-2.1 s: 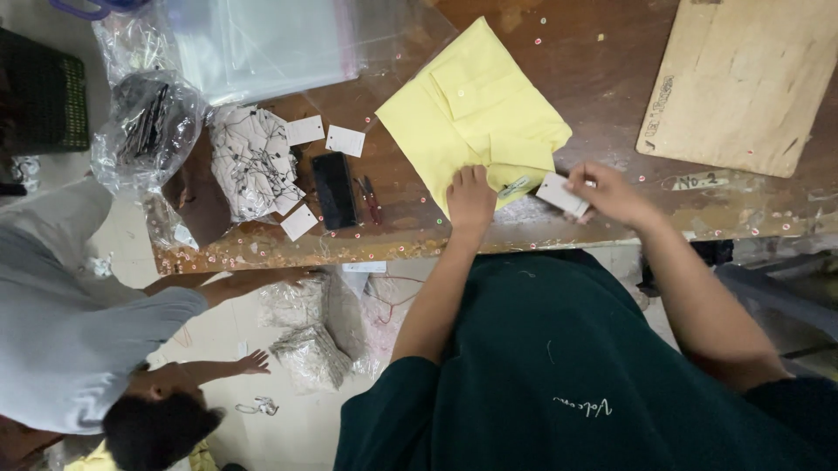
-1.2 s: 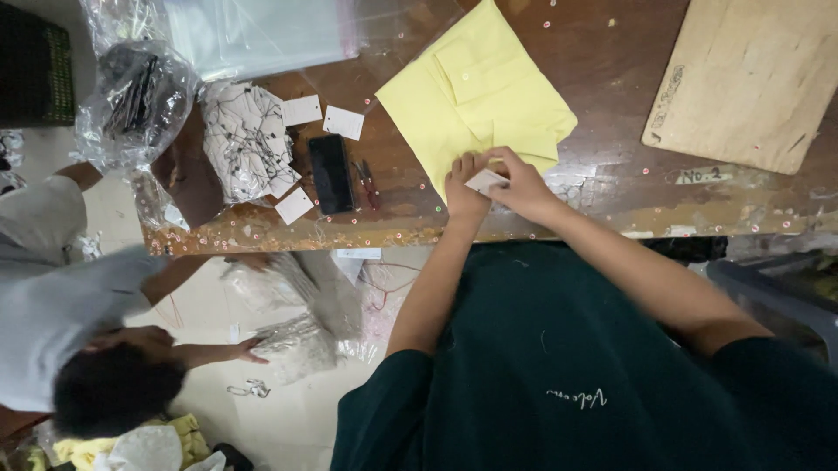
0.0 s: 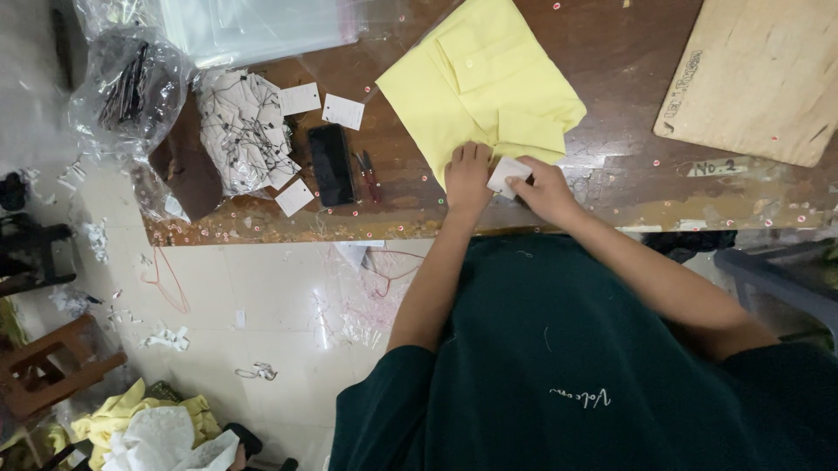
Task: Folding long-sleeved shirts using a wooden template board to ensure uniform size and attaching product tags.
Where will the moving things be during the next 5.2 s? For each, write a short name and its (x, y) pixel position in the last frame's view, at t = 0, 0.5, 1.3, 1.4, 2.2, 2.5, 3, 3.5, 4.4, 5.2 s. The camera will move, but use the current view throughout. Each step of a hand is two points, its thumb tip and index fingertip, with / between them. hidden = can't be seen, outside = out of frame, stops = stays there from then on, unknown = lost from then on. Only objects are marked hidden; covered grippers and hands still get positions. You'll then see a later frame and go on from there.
folded yellow shirt: (481, 89) (481, 92) (504, 112) (523, 134) (531, 143) (531, 143) (534, 142) (536, 140) (545, 122) (561, 98)
left hand: (493, 167)/(484, 161) (484, 160)/(479, 156) (540, 193)/(539, 176) (564, 209)/(558, 205) (482, 144)/(478, 143) (485, 142)/(485, 142) (481, 145)/(483, 143) (480, 146)/(484, 144) (517, 105)/(500, 97) (530, 174)/(547, 157)
right hand: (511, 179)/(507, 166) (514, 183)/(517, 167) (541, 151)/(542, 139) (510, 153)/(510, 138) (497, 148)/(490, 139) (497, 149)/(492, 135) (497, 146)/(494, 139) (494, 144)/(492, 135) (515, 124)/(517, 112) (561, 174)/(558, 146)

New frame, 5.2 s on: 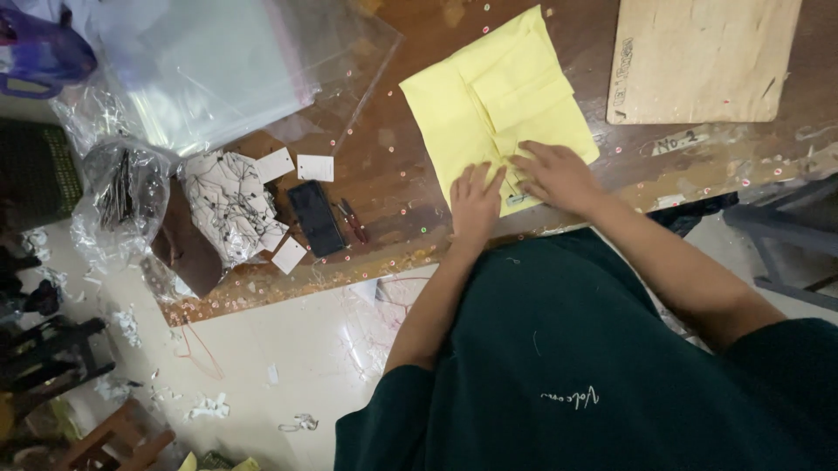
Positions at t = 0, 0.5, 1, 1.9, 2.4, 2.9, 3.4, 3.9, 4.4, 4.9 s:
folded yellow shirt: (501, 113) (502, 115) (502, 113) (501, 114) (500, 129) (509, 129) (502, 162) (503, 183) (498, 182) (499, 177)
left hand: (493, 187)/(504, 168) (502, 178)/(501, 179) (505, 180)/(503, 175) (506, 182)/(504, 170) (506, 194)/(504, 183) (538, 175)/(538, 148) (519, 216)/(531, 189) (485, 224)/(493, 207) (467, 222)/(465, 221) (475, 202)/(487, 185)
right hand: (520, 183)/(509, 158) (519, 173)/(511, 165) (518, 176)/(516, 171) (518, 178)/(514, 170) (518, 161)/(524, 166) (540, 92)/(556, 61) (532, 142)/(568, 118) (495, 213)/(514, 195) (469, 203)/(494, 201) (484, 196)/(491, 193)

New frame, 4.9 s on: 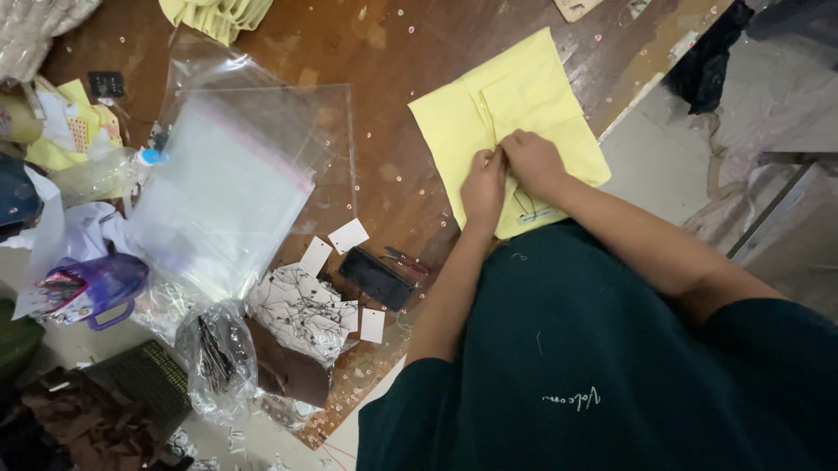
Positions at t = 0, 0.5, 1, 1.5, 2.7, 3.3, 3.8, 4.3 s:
left hand: (502, 167)/(502, 146) (506, 151)/(502, 146) (508, 155)/(502, 146) (508, 152)/(503, 148) (505, 155)/(499, 156) (505, 179)/(508, 170) (493, 157)/(490, 158) (488, 148)/(485, 150)
right hand: (506, 159)/(511, 152) (512, 144)/(514, 143) (516, 152)/(516, 147) (515, 141)/(518, 145) (528, 146)/(529, 137) (533, 132)/(528, 104) (544, 143)/(544, 134) (541, 127)/(545, 123)

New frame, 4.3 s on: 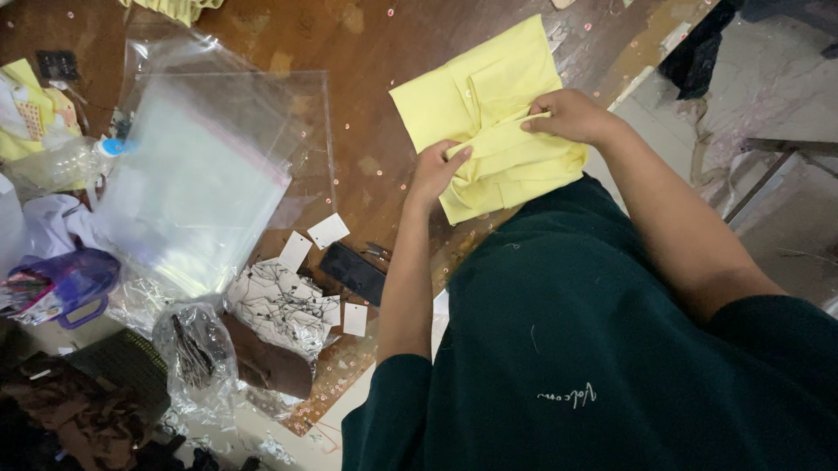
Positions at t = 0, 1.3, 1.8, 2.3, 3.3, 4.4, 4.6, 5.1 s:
folded yellow shirt: (490, 119) (491, 122) (491, 124) (490, 125) (471, 95) (473, 92) (473, 90) (473, 62)
left hand: (470, 147)/(467, 148) (503, 195)/(502, 167) (497, 200)/(472, 172) (465, 194)/(446, 196) (450, 162)/(430, 159) (452, 152)/(433, 163) (451, 154)/(431, 155) (565, 97)/(539, 35)
right hand: (525, 125)/(529, 121) (538, 195)/(525, 194) (533, 181)/(537, 159) (494, 183)/(488, 142) (534, 76)/(544, 69) (534, 86)/(539, 64) (531, 93)/(538, 29) (495, 118)/(488, 107)

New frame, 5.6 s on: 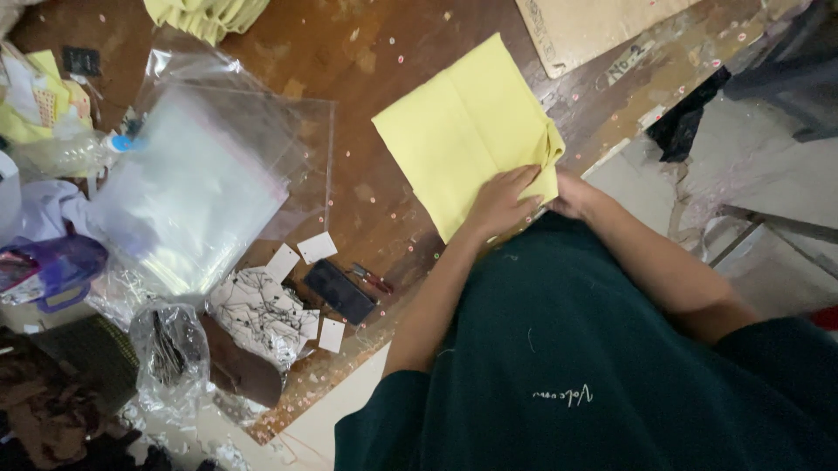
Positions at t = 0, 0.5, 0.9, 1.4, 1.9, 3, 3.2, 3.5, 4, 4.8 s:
folded yellow shirt: (469, 136) (468, 138) (470, 137) (474, 138) (475, 138) (475, 134) (475, 134) (473, 134) (475, 137) (483, 147)
left hand: (543, 200)/(541, 168) (538, 230)/(538, 194) (536, 223)/(535, 200) (462, 193)/(458, 195) (366, 214)/(366, 218) (458, 140)/(455, 122) (457, 143)/(456, 122) (459, 144)/(456, 120) (463, 151)/(460, 123) (502, 230)/(500, 196)
right hand: (566, 138)/(564, 139) (523, 154)/(515, 132) (508, 177)/(501, 146) (508, 178)/(502, 147) (509, 179)/(503, 148) (462, 115)/(468, 111) (465, 114)/(469, 114) (466, 117)/(465, 120) (473, 108)/(471, 111) (524, 208)/(512, 178)

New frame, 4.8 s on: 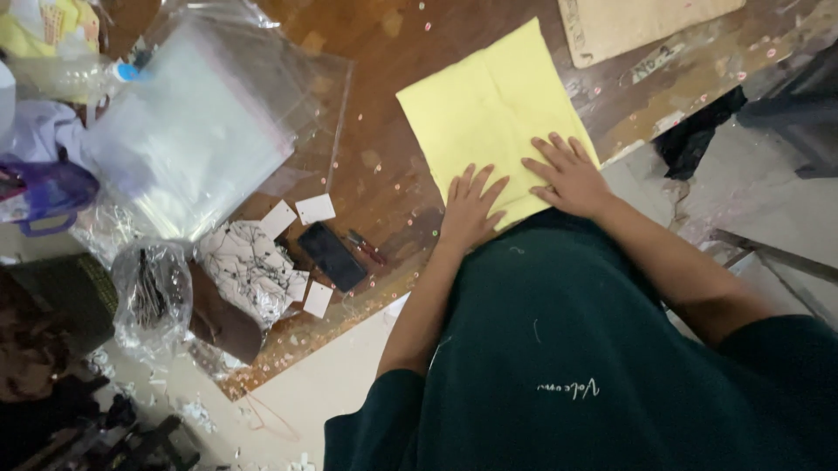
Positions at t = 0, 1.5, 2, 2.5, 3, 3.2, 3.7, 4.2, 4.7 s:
left hand: (505, 214)/(508, 178) (472, 157)/(467, 146) (481, 204)/(486, 184) (537, 216)/(542, 190) (546, 218)/(545, 190) (544, 219)/(545, 189) (501, 202)/(499, 169) (495, 222)/(508, 186) (504, 185)/(483, 151)
right hand: (531, 193)/(523, 161) (532, 145)/(527, 139) (534, 194)/(505, 171) (523, 179)/(491, 170) (533, 211)/(503, 197) (537, 209)/(502, 194) (535, 216)/(504, 190) (535, 205)/(509, 182) (515, 188)/(512, 151)

